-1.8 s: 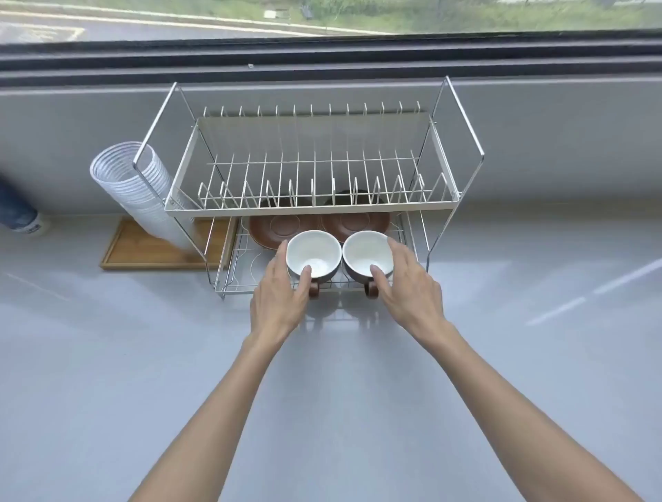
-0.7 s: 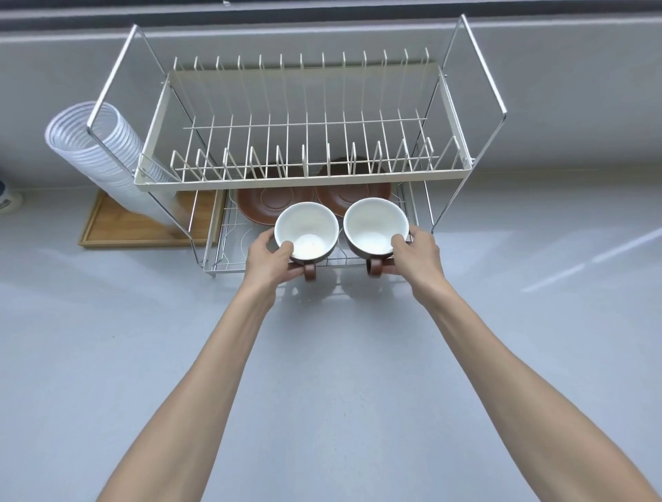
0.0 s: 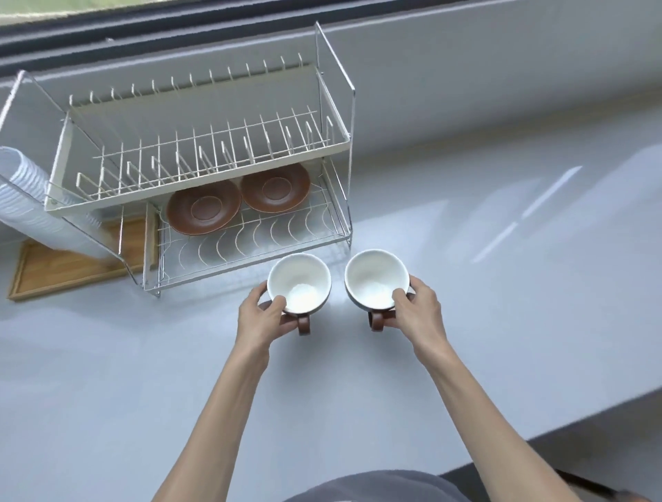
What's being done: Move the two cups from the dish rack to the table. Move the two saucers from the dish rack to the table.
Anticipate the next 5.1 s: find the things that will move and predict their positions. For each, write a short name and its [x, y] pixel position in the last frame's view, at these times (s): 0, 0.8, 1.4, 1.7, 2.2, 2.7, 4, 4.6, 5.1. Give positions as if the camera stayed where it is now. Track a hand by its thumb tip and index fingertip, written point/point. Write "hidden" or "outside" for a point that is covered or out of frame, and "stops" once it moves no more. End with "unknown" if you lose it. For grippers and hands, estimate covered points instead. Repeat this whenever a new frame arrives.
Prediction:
brown cup with white inside: [299, 285] [409, 257] [414, 243] stops
brown cup with white inside: [376, 281] [488, 268] [481, 253] stops
brown saucer: [275, 187] [275, 187] [275, 187] [275, 187] [275, 187] [275, 187] [275, 187] [275, 185] [285, 203]
left hand: [279, 305]/[276, 281] [389, 269]/[383, 251] [395, 254]/[389, 237] [395, 255]/[387, 238] [387, 246]/[379, 238] [339, 266]/[335, 247] [264, 208]/[246, 190] [257, 203]/[260, 219] [267, 203]/[258, 210]
right hand: [402, 298]/[390, 280] [508, 289]/[499, 272] [501, 272]/[494, 256] [497, 273]/[492, 256] [503, 264]/[510, 256] [441, 252]/[448, 241] [281, 198]/[290, 179] unknown

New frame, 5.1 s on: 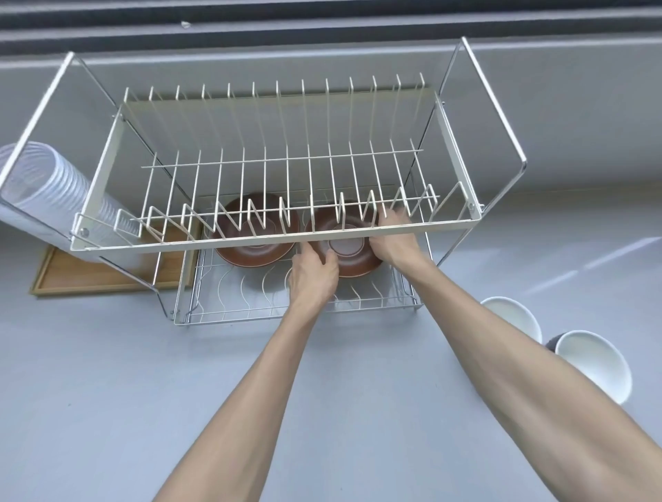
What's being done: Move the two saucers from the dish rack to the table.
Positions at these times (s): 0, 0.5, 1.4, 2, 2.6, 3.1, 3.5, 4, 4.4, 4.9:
brown saucer: [346, 241] [344, 258] [378, 365] [460, 449] [548, 489] [553, 492] [554, 494] [562, 492] stops
left hand: [332, 249]/[315, 247] [325, 270]/[293, 256] [350, 396]/[337, 350] [444, 464]/[430, 420] outside/[521, 450] [549, 500]/[526, 449] [536, 491]/[518, 447] [435, 432]/[424, 390] [303, 370]/[281, 331] [242, 283]/[226, 262]
right hand: [375, 227]/[373, 223] [386, 250]/[385, 226] [431, 372]/[431, 344] [520, 471]/[514, 445] outside/[609, 500] outside/[608, 498] outside/[616, 501] [497, 451]/[506, 416] [361, 366]/[373, 322] [287, 276]/[296, 244]

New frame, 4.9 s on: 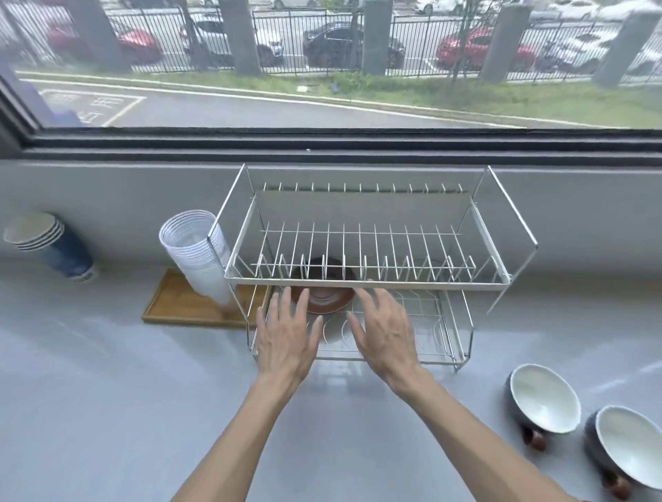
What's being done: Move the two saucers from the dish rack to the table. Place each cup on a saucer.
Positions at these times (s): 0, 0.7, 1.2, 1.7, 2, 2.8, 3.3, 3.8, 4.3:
brown saucer: [324, 287] [322, 285] [328, 293] [356, 322] [382, 366] [463, 482] outside outside [468, 497]
left hand: [318, 320]/[302, 305] [310, 282]/[293, 277] [325, 281]/[303, 281] [347, 319]/[326, 298] [371, 369]/[351, 337] [463, 486]/[440, 431] outside/[457, 453] [470, 497]/[450, 446] [467, 501]/[450, 460]
right hand: [352, 319]/[360, 295] [333, 284]/[345, 271] [339, 290]/[351, 280] [370, 316]/[387, 295] [409, 364]/[420, 346] [503, 497]/[513, 477] outside outside outside

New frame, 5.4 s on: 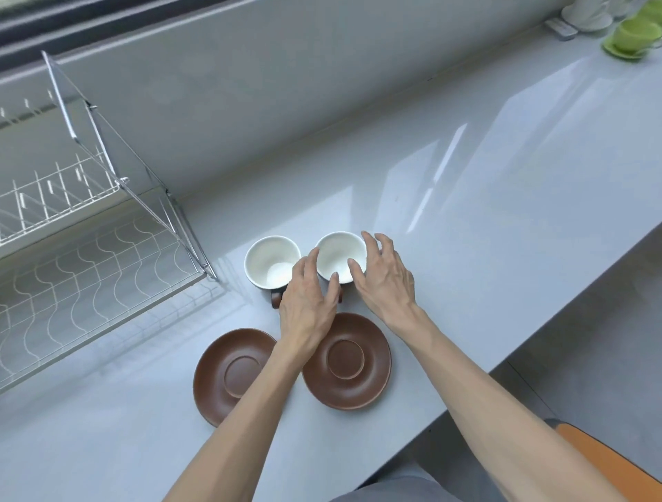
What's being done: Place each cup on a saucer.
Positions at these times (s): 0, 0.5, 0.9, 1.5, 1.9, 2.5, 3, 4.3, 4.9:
brown cup with white inside: [341, 259] [340, 258] [342, 262] [341, 291] [346, 337] [345, 358] stops
left hand: [335, 272]/[316, 246] [323, 271]/[320, 274] [326, 276]/[327, 272] [321, 304]/[318, 287] [318, 358]/[323, 330] [316, 377]/[317, 349] [314, 369]/[318, 346] [258, 268]/[247, 256] [246, 266]/[243, 256]
right hand: [352, 259]/[367, 232] [368, 259]/[367, 235] [374, 265]/[367, 239] [379, 293]/[370, 261] [384, 337]/[376, 303] [383, 359]/[373, 327] [369, 339]/[371, 324] [274, 261]/[288, 234] [279, 257]/[291, 242]

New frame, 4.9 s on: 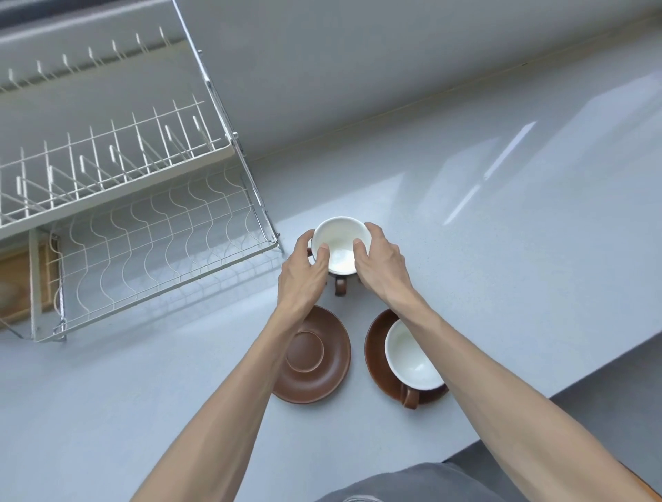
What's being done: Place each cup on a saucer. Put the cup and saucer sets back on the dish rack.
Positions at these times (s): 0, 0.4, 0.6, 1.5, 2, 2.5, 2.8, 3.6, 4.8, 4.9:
brown cup with white inside: [341, 247] [316, 289] [308, 320] [294, 356] [294, 356] [296, 350] [297, 350] [255, 345] [168, 222] [170, 215]
brown saucer: [305, 353] [305, 353] [305, 353] [305, 353] [305, 353] [305, 353] [300, 354] [267, 352] [191, 238] [192, 232]
left hand: [328, 243]/[319, 231] [297, 285]/[294, 271] [284, 317]/[286, 302] [270, 352]/[271, 338] [274, 355]/[271, 334] [269, 355]/[258, 328] [267, 348]/[267, 330] [220, 346]/[234, 328] [141, 223]/[145, 215] [140, 215]/[148, 211]
right hand: [360, 239]/[369, 224] [334, 281]/[347, 258] [324, 312]/[338, 286] [310, 352]/[320, 321] [308, 352]/[318, 320] [319, 336]/[326, 312] [325, 326]/[317, 316] [286, 310]/[291, 332] [194, 186]/[198, 209] [196, 183]/[198, 206]

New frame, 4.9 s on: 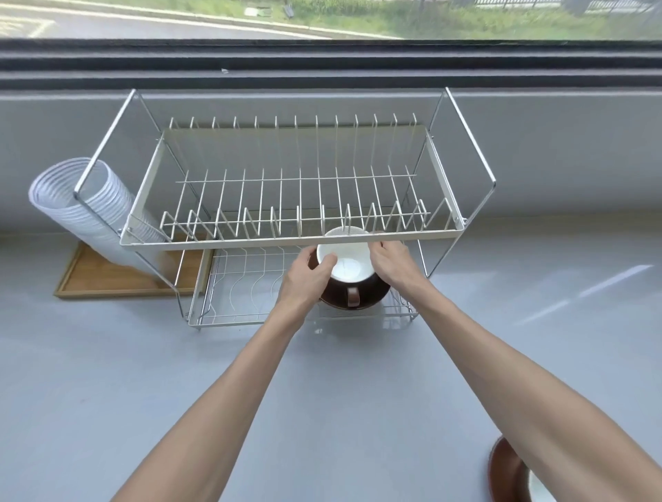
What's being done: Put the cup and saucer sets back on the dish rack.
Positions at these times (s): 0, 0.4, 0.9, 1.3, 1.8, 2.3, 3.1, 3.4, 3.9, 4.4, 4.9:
brown cup with white inside: [539, 490] [539, 490] [539, 490] [539, 490] [539, 490] [539, 490] [548, 489] [534, 486] [471, 455] [382, 415] [322, 387]
brown saucer: [516, 481] [516, 481] [516, 481] [516, 481] [516, 481] [516, 481] [523, 483] [512, 482] [455, 453] [379, 417] [326, 394]
left hand: [336, 254]/[331, 248] [340, 243]/[332, 251] [334, 251]/[327, 252] [354, 301]/[345, 280] [475, 403]/[454, 357] [557, 493]/[524, 433] outside/[527, 460] [533, 500]/[519, 460] [458, 470]/[451, 433] [364, 425]/[359, 394] [292, 396]/[297, 370]
right hand: [377, 238]/[371, 258] [370, 226]/[365, 244] [377, 238]/[375, 256] [385, 285]/[384, 272] [501, 397]/[515, 361] [591, 497]/[605, 463] outside/[582, 486] [595, 498]/[567, 480] [521, 456]/[499, 439] [419, 407]/[408, 394] [351, 370]/[345, 366]

